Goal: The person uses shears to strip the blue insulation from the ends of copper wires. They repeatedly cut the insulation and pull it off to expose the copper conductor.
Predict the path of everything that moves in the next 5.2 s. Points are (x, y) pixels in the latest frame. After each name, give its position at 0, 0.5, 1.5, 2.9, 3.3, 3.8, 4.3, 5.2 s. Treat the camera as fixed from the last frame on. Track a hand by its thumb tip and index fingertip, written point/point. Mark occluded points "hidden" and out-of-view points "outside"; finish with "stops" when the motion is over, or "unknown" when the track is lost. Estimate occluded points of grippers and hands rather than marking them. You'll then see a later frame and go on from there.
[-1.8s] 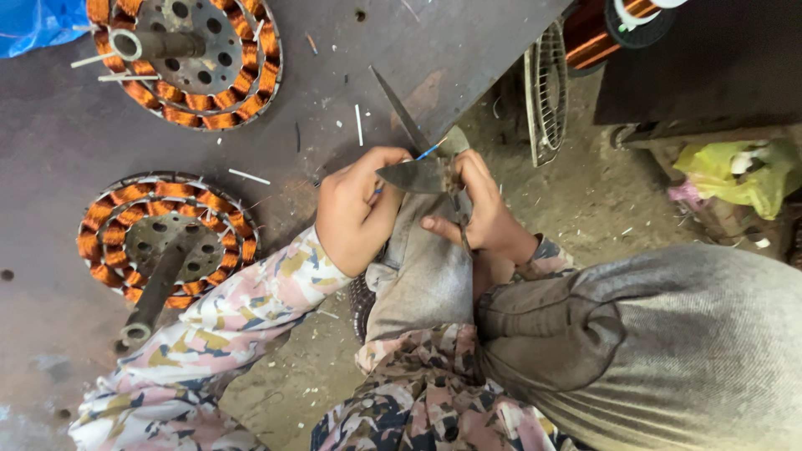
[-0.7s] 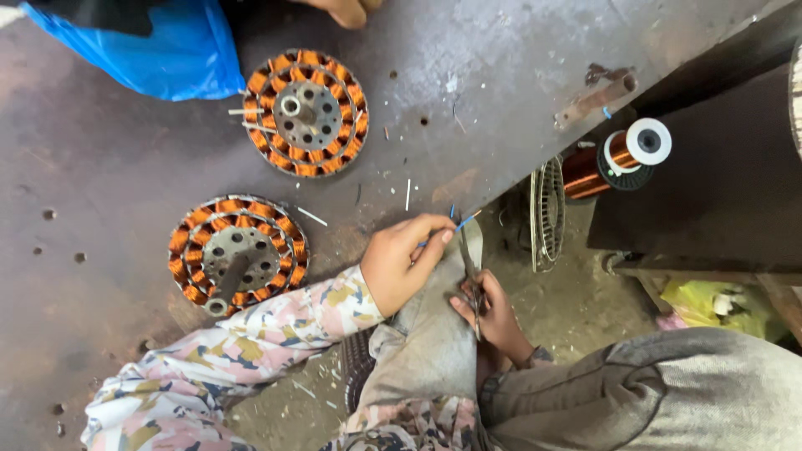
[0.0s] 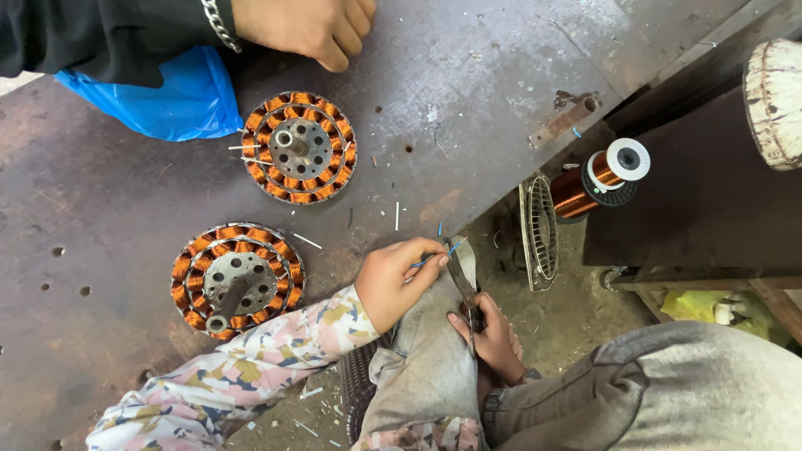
large metal shears: (465, 294) (470, 297) (474, 298) (482, 286) (515, 265) (553, 188) (549, 174) (567, 179)
blue insulated copper wire: (426, 261) (426, 261) (433, 260) (442, 258) (442, 259) (443, 258) (446, 259) (399, 259)
left hand: (443, 263)/(441, 252) (442, 262)/(443, 253) (444, 264)/(444, 253) (445, 265)/(442, 254) (448, 264)/(445, 254) (447, 266)/(445, 256) (448, 267)/(445, 256) (402, 271)/(398, 259)
right hand: (450, 316)/(467, 314) (456, 312)/(479, 310) (461, 310)/(485, 315) (465, 309)/(488, 315) (486, 294)/(497, 302) (519, 203)/(543, 211) (513, 197)/(553, 200) (543, 218)/(551, 216)

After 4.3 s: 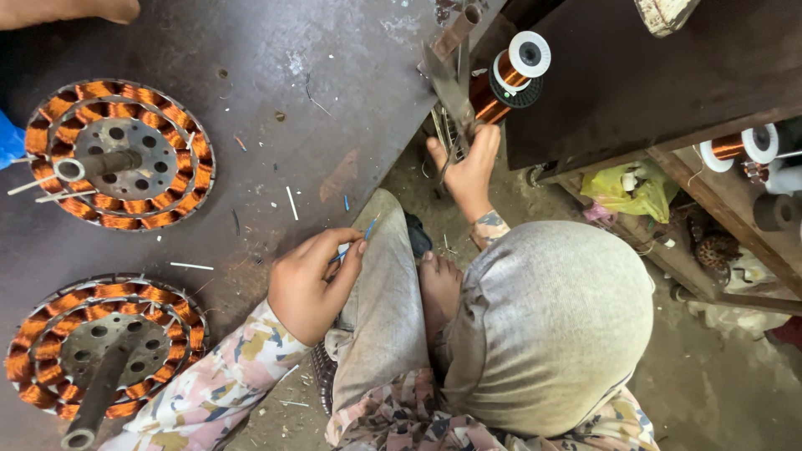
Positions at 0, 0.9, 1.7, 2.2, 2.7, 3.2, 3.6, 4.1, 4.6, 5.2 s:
large metal shears: (457, 106) (477, 107) (434, 129) (408, 142) (367, 139) (314, 119) stops
blue insulated copper wire: (358, 241) (305, 255) (255, 174) (299, 192) (321, 200) (308, 196) (316, 205) (323, 215) (326, 218) (308, 185)
left hand: (363, 249)/(357, 237) (312, 268)/(306, 254) (256, 186)/(272, 171) (293, 196)/(303, 186) (317, 214)/(318, 206) (317, 201)/(317, 202) (311, 203)/(313, 203) (318, 213)/(318, 213) (327, 220)/(324, 222) (301, 195)/(309, 191)
right hand: (427, 139)/(469, 133) (463, 156)/(471, 151) unknown

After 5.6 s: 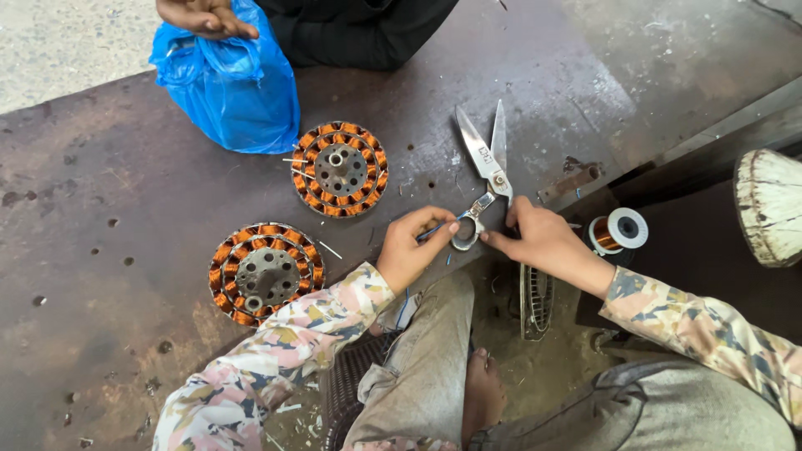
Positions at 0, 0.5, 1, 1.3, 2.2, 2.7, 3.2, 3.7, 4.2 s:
large metal shears: (497, 180) (507, 192) (515, 198) (510, 209) (505, 225) (480, 233) (477, 225) stops
blue insulated copper wire: (445, 224) (450, 219) (451, 213) (439, 199) (440, 201) (443, 203) (441, 198) (423, 207) (439, 202)
left hand: (453, 226)/(451, 220) (450, 227)/(446, 223) (449, 222)/(446, 219) (435, 211)/(438, 205) (435, 212)/(438, 208) (437, 214)/(435, 211) (437, 216)/(436, 213) (433, 211)/(437, 204) (433, 214)/(439, 221)
right hand: (485, 237)/(518, 222) (499, 242)/(542, 221) (507, 257)/(546, 233) (510, 262)/(544, 249) (504, 272)/(526, 256) (487, 274)/(510, 260) (505, 272)/(516, 257) (514, 259)/(522, 247) (500, 268)/(512, 242)

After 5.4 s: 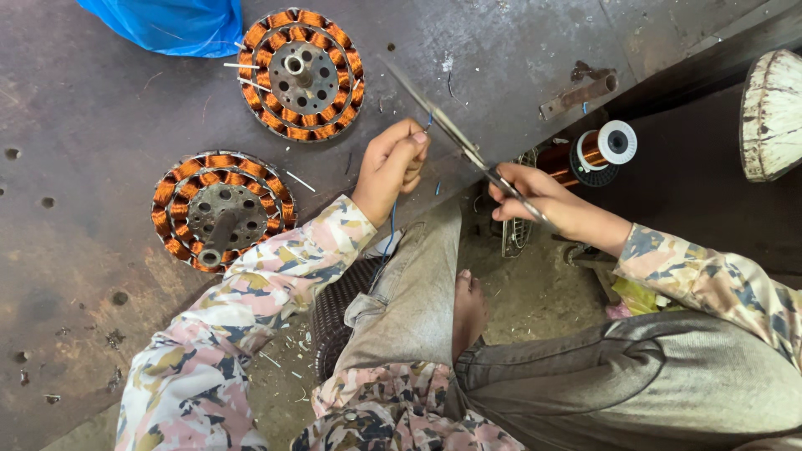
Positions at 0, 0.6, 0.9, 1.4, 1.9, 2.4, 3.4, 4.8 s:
large metal shears: (474, 155) (475, 141) (467, 109) stops
blue insulated copper wire: (425, 128) (424, 118) (456, 147) (456, 177) (456, 188) (436, 153) (447, 151) (447, 161)
left hand: (419, 140)/(416, 157) (417, 135)/(422, 153) (448, 158)/(446, 173) (450, 175)/(442, 185) (450, 190)/(427, 199) (426, 162)/(421, 182) (436, 156)/(427, 177) (440, 166)/(433, 185)
right hand: (498, 211)/(502, 199) (485, 189)/(509, 185) (494, 165)/(498, 120) (474, 189)/(472, 179) (482, 200)/(481, 189) (614, 45)/(621, 77) (767, 184)/(795, 242) (713, 111)/(689, 84)

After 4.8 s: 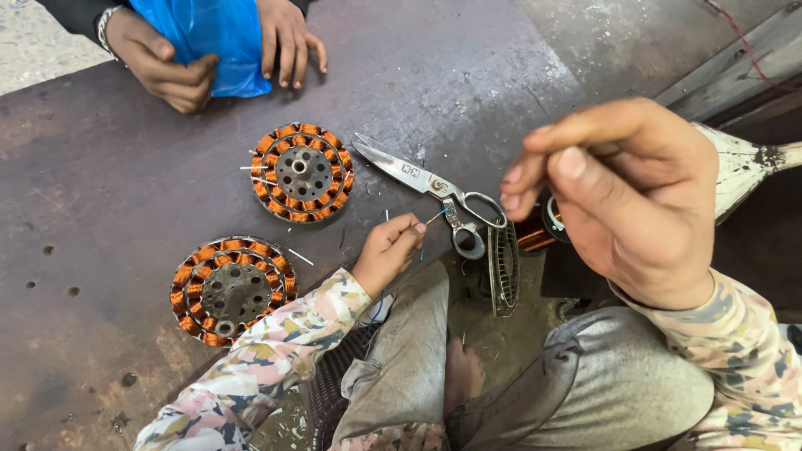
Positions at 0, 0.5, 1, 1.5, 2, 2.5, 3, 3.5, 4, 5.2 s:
blue insulated copper wire: (426, 223) (427, 224) (428, 225) (426, 222) (420, 208) (428, 213) (427, 215) (425, 214) (427, 211) (431, 218)
left hand: (420, 228)/(417, 245) (421, 229)/(417, 246) (421, 231)/(418, 248) (420, 233)/(431, 242) (416, 220)/(431, 220) (426, 223)/(438, 222) (423, 224)/(435, 231) stops
right hand: (576, 174)/(555, 158) (612, 138)/(560, 121) (585, 157)/(598, 191) (522, 148)/(493, 154) (450, 182)/(452, 174) (437, 210)/(430, 197) (440, 204)/(447, 193) (509, 138)/(512, 140) (506, 119)/(484, 120) (513, 144)/(537, 154)

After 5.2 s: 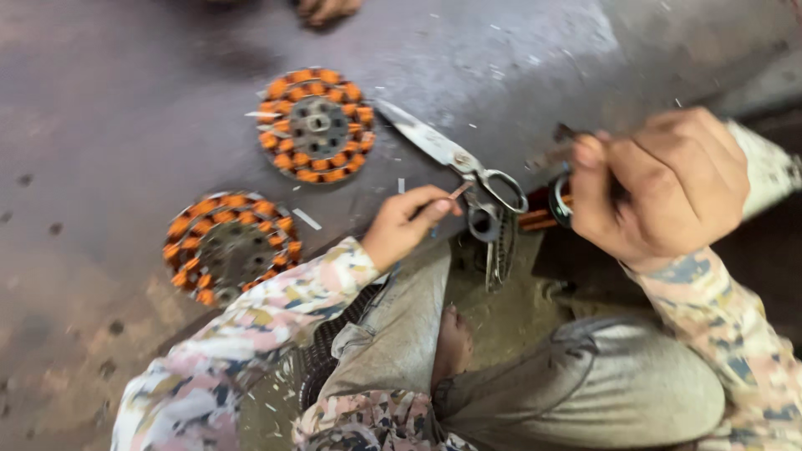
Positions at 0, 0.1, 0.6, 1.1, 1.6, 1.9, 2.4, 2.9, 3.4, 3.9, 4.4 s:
blue insulated copper wire: (454, 195) (454, 195) (456, 194) (455, 189) (432, 212) (444, 205) (458, 209) (459, 218) (463, 225) (463, 230) (464, 235)
left hand: (445, 202)/(454, 206) (448, 207)/(457, 209) (452, 205)/(463, 191) (448, 198)/(450, 188) (437, 195)/(436, 183) (440, 197)/(439, 187) (447, 214)/(446, 195) (452, 224)/(448, 215) (458, 230)/(451, 224) (456, 241)/(452, 228) (456, 251)/(453, 238)
right hand: (581, 132)/(609, 148) (560, 144)/(590, 172) (482, 114)/(480, 116) (504, 151)/(518, 149) (455, 246)/(429, 233) (453, 213)/(442, 221) (470, 212)/(473, 223) (470, 217)/(482, 223) (475, 221)/(503, 230) (471, 225)/(499, 232) (477, 227)/(495, 226)

